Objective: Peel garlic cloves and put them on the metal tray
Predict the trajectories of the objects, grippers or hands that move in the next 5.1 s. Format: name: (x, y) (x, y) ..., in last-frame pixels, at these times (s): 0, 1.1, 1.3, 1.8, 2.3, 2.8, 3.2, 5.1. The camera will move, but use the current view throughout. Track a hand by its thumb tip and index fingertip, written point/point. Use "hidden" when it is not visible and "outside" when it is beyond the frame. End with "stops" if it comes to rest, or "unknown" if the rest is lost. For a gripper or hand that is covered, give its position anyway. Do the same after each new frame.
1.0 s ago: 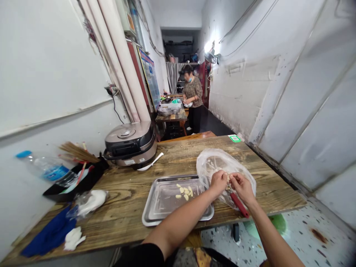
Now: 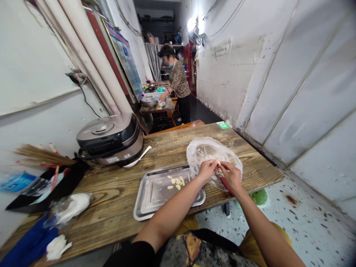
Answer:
left hand: (218, 162)/(222, 164) (194, 174)/(197, 173) (211, 169)/(214, 168) (217, 165)/(219, 166) (217, 167)/(219, 168) (218, 165)/(216, 166) (223, 163)/(222, 163) (219, 162)/(219, 159)
right hand: (220, 166)/(218, 163) (225, 171)/(223, 172) (223, 168)/(222, 164) (219, 167)/(217, 164) (219, 168)/(216, 166) (224, 166)/(223, 162) (223, 165)/(222, 160) (221, 163)/(223, 168)

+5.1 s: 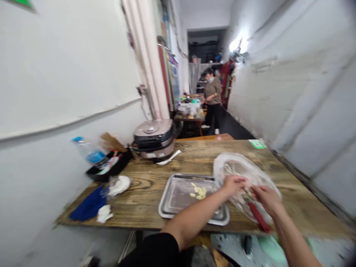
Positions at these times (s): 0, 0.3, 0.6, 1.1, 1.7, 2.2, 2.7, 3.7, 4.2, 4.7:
garlic clove: (249, 186) (246, 185) (248, 185) (249, 187) (249, 187) (249, 186) (250, 187) (251, 188) (257, 189) (255, 186)
left hand: (250, 186)/(250, 182) (246, 184)/(245, 181) (249, 186)/(248, 183) (251, 188)/(249, 185) (251, 188)/(249, 185) (251, 188)/(249, 185) (252, 189)/(249, 182) (249, 188)/(251, 189) (248, 189)/(249, 189) (257, 188)/(257, 186)
right hand: (252, 187)/(254, 194) (250, 183)/(250, 188) (250, 186)/(248, 187) (253, 190)/(248, 188) (252, 187)/(250, 190) (252, 189)/(248, 188) (251, 189)/(249, 186) (250, 190)/(253, 190) (257, 188)/(257, 187) (258, 187)/(255, 185)

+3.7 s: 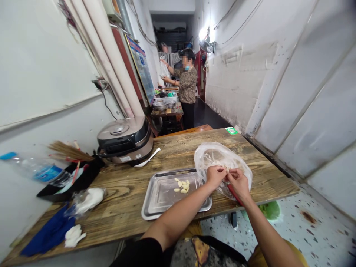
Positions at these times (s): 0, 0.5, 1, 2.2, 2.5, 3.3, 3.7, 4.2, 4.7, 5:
right hand: (226, 172)/(229, 172) (232, 170)/(232, 168) (232, 168)/(230, 167) (233, 170)/(231, 171) (233, 168)/(231, 171) (230, 167)/(228, 169) stops

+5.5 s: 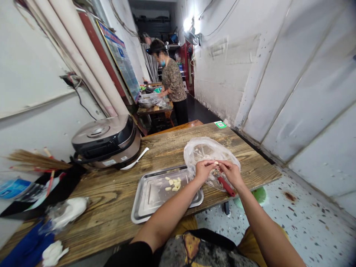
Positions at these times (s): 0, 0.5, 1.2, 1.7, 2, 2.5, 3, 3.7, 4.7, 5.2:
right hand: (219, 164)/(216, 162) (221, 165)/(216, 163) (221, 164)/(218, 163) (221, 164)/(218, 164) (219, 166)/(217, 161) (219, 164)/(217, 164) (219, 166)/(216, 164) (221, 165)/(219, 161) (221, 164)/(218, 161) (224, 161)/(223, 166)

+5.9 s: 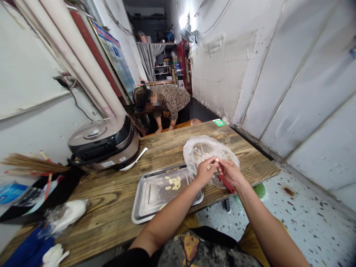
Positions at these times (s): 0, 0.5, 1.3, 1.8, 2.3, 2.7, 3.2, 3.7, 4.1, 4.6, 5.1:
left hand: (216, 163)/(217, 157) (219, 159)/(221, 160) (217, 162)/(220, 157) (214, 161)/(218, 159) (215, 160)/(219, 164) (218, 164)/(222, 159) (217, 165)/(221, 160) (217, 165)/(222, 160) (195, 168)/(196, 173) (179, 184)/(180, 187) (214, 168)/(217, 169)
right hand: (219, 160)/(218, 164) (219, 163)/(217, 164) (218, 163)/(215, 161) (222, 163)/(220, 163) (221, 164)/(217, 161) (223, 165)/(219, 163) (223, 167)/(219, 164) (226, 163)/(223, 163) (221, 163)/(218, 161) (224, 164)/(221, 164) (220, 166)/(219, 165)

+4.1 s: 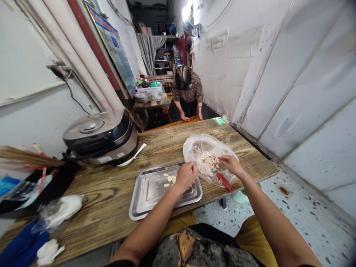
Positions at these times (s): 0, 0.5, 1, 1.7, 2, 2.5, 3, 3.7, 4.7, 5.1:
left hand: (195, 166)/(196, 171) (178, 182)/(179, 184) (214, 166)/(216, 167) (214, 160)/(217, 159) (214, 161)/(217, 159) (215, 156)/(217, 156) (217, 159)/(219, 158) (217, 163)/(221, 161) (216, 160)/(216, 160) (215, 162)/(216, 160)
right hand: (221, 161)/(218, 159) (223, 163)/(220, 163) (219, 165)/(219, 164) (216, 160)/(215, 162) (217, 160)/(216, 161) (218, 160)/(218, 161) (219, 159)/(217, 159) (219, 161)/(219, 163) (220, 161)/(221, 166) (218, 161)/(216, 163)

